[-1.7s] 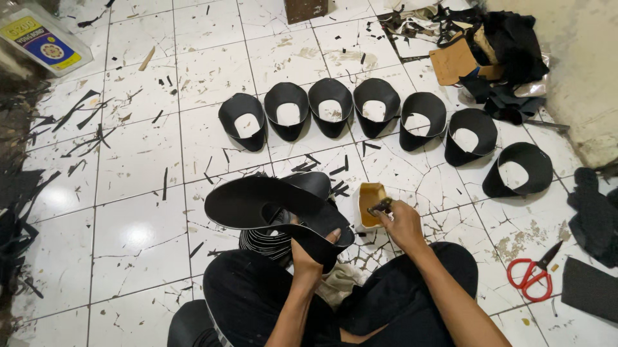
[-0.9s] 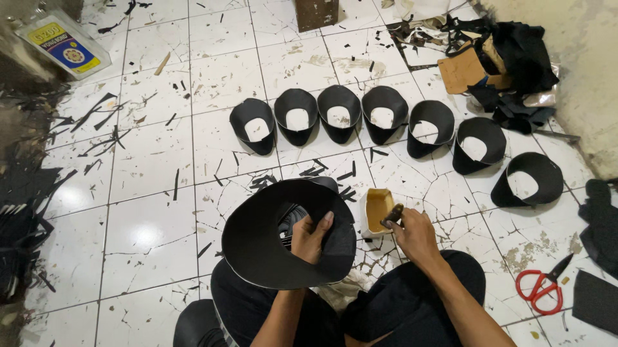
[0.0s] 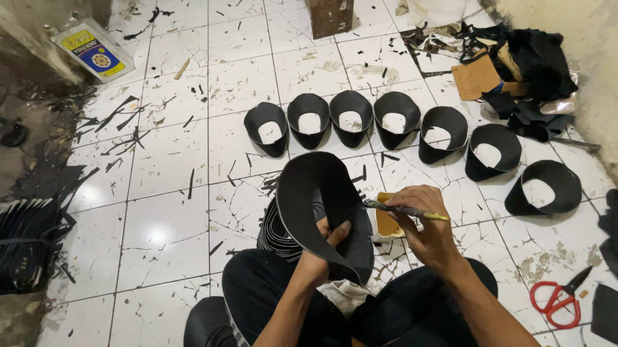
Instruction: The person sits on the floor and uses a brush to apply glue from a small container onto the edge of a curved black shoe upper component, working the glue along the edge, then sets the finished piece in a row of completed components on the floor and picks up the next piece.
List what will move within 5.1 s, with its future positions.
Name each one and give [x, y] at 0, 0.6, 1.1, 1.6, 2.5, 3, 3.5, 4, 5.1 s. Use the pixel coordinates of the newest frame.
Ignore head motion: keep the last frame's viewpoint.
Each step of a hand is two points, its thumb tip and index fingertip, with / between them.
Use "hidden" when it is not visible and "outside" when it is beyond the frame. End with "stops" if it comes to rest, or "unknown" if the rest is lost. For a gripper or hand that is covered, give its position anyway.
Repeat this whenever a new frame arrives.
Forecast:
glue brush with yellow-tipped handle: [404, 210] [390, 221] [388, 222] [394, 214] [404, 229] [393, 217] [390, 230] [396, 228] [397, 235]
curved black shoe upper: [323, 214] [353, 257] [352, 262] [313, 277] [331, 272] [334, 274] [326, 271] [328, 250] [309, 239]
left hand: [348, 223]/[355, 224] [336, 215]/[342, 207] [330, 214]/[332, 204] [334, 239]/[336, 232] [338, 222]/[344, 220] [337, 219]/[344, 215] [314, 208]/[329, 206] [337, 213]/[336, 212] [319, 222]/[325, 233]
right hand: [386, 215]/[387, 205] [379, 229]/[381, 221] [378, 232]/[377, 225] [384, 216]/[387, 211] [382, 232]/[383, 220] [378, 222]/[377, 214] [382, 244]/[375, 243] [368, 250]/[381, 213] [388, 243]/[385, 236]

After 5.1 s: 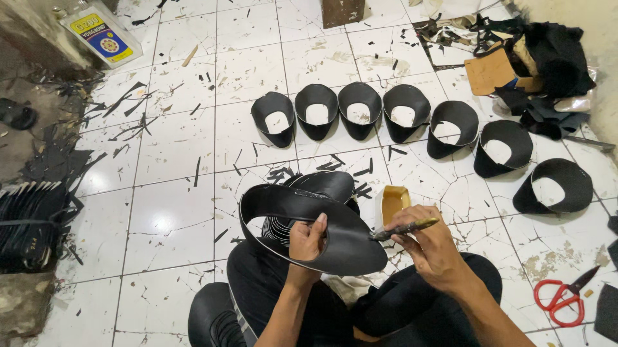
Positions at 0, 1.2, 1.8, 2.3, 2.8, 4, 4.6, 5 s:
glue brush with yellow-tipped handle: [404, 228] [426, 197] [401, 208] [428, 206] [406, 216] [406, 241] [401, 251] [389, 240]
curved black shoe upper: [314, 229] [309, 244] [307, 249] [312, 259] [335, 263] [323, 254] [319, 245] [326, 238]
left hand: [325, 214]/[330, 225] [337, 237]/[344, 250] [336, 237]/[342, 252] [341, 237]/[344, 240] [349, 243]/[348, 251] [345, 229]/[339, 249] [328, 212]/[328, 235] [329, 202]/[326, 227]
right hand: [393, 236]/[391, 229] [416, 205]/[410, 201] [391, 220]/[387, 212] [410, 215]/[403, 210] [388, 219]/[390, 207] [386, 246]/[384, 234] [384, 259]/[381, 249] [378, 250]/[373, 246]

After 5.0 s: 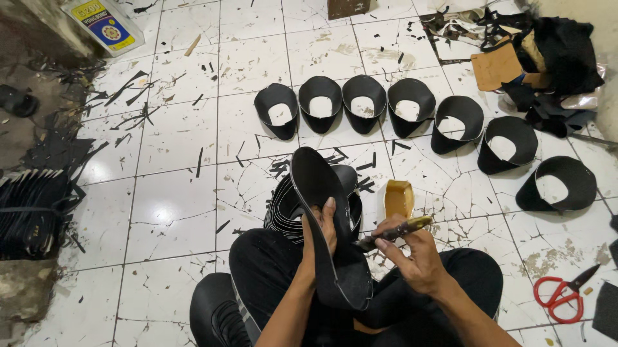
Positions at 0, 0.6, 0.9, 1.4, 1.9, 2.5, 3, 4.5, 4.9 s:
glue brush with yellow-tipped handle: [392, 233] [395, 229] [404, 225] [404, 216] [443, 232] [444, 241] [430, 246] [432, 204] [418, 205]
curved black shoe upper: [328, 231] [295, 218] [338, 194] [295, 153] [230, 134] [237, 135] stops
curved black shoe upper: [307, 202] [307, 202] [307, 202] [307, 202] [307, 202] [307, 202] [314, 194] [418, 295] [387, 289]
left hand: [332, 196]/[328, 220] [301, 189]/[310, 198] [328, 196]/[328, 185] [280, 169]/[290, 161] [230, 136]/[239, 122] [250, 143]/[265, 144] [332, 214]/[328, 219] [364, 225]/[366, 217] [365, 220]/[361, 211]
right hand: [381, 244]/[375, 239] [370, 260]/[387, 213] [359, 250]/[397, 206] [365, 235]/[416, 199] [415, 238]/[461, 215] [416, 246]/[457, 224] [403, 255]/[443, 231] [402, 226]/[434, 182] [390, 230]/[417, 185]

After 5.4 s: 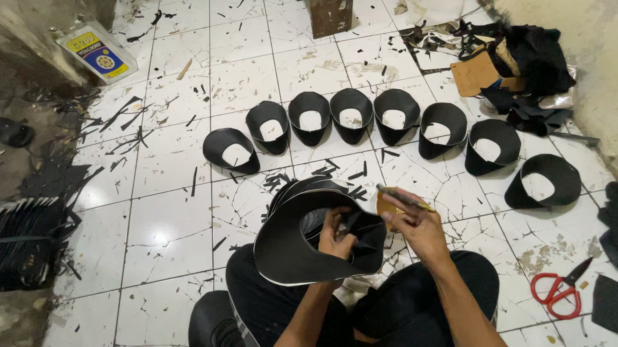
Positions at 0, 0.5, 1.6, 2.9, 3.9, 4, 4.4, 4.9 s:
glue brush with yellow-tipped handle: [406, 200] [397, 216] [376, 240] [381, 235] [378, 205] [377, 206] [415, 201] [393, 215]
curved black shoe upper: [319, 236] [309, 237] [340, 235] [305, 240] [348, 275] [368, 270] [322, 247] [295, 264]
left hand: [353, 238]/[347, 209] [342, 243]/[335, 214] [344, 244]/[341, 212] [347, 230]/[340, 200] [348, 228]/[320, 214] [350, 231]/[329, 214] [343, 229]/[336, 242] [328, 231]/[332, 239]
right hand: [384, 215]/[393, 189] [382, 216]/[391, 212] [375, 246]/[361, 233] [368, 234]/[365, 218] [363, 244]/[379, 189] [367, 245]/[376, 191] [399, 198]/[397, 193] [383, 216]/[389, 212]

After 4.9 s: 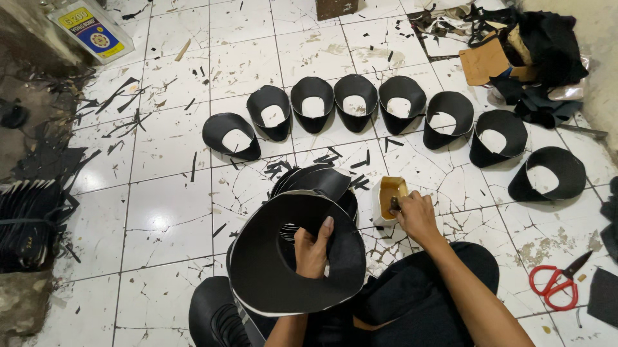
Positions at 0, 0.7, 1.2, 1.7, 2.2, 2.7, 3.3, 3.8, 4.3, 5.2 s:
glue brush with yellow-tipped handle: [395, 205] [407, 215] [396, 214] [388, 226] [397, 223] [394, 203] [405, 226] [396, 211] [406, 227] [399, 202]
curved black shoe upper: [295, 253] [293, 197] [313, 210] [345, 265] [344, 262] [332, 275] [335, 269] [339, 270] [325, 261] [338, 249]
left hand: [330, 221]/[333, 228] [342, 226]/[353, 230] [344, 228]/[351, 233] [338, 224]/[340, 222] [306, 208]/[319, 208] [318, 228]/[327, 224] [329, 218]/[340, 214] [328, 220]/[341, 216] [293, 204]/[307, 196] [346, 237]/[347, 220]
right hand: [384, 206]/[392, 202] [388, 223]/[385, 215] [380, 219]/[379, 211] [378, 236]/[377, 227] [387, 237]/[379, 235] [383, 204]/[388, 201] [384, 232]/[385, 220] [379, 218]/[378, 209] [391, 236]/[385, 227] [379, 210]/[378, 200]

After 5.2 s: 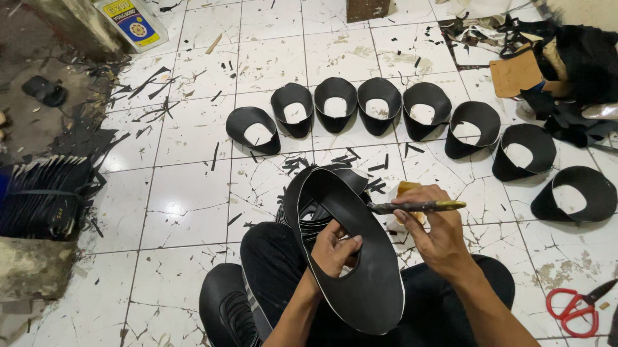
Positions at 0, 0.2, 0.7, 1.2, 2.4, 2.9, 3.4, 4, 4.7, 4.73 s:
glue brush with yellow-tipped handle: [417, 206] [404, 206] [411, 231] [410, 231] [431, 201] [409, 215] [412, 224] [418, 202] [419, 214] [419, 215]
curved black shoe upper: [350, 249] [350, 249] [331, 232] [328, 231] [313, 253] [309, 254] [309, 268] [313, 262] [332, 263] [332, 263]
left hand: [359, 237]/[362, 220] [358, 238]/[361, 220] [345, 232]/[338, 207] [343, 234]/[335, 207] [343, 239]/[347, 254] [336, 236]/[342, 250] [327, 227]/[338, 246] [347, 244]/[350, 242] [358, 242]/[350, 257] [358, 241]/[350, 257]
right hand: [396, 213]/[396, 202] [388, 212]/[389, 204] [396, 239]/[397, 229] [398, 235]/[395, 225] [413, 213]/[409, 206] [397, 223]/[393, 217] [399, 233]/[392, 228] [405, 203]/[410, 200] [401, 220]/[400, 210] [400, 223]/[398, 213]

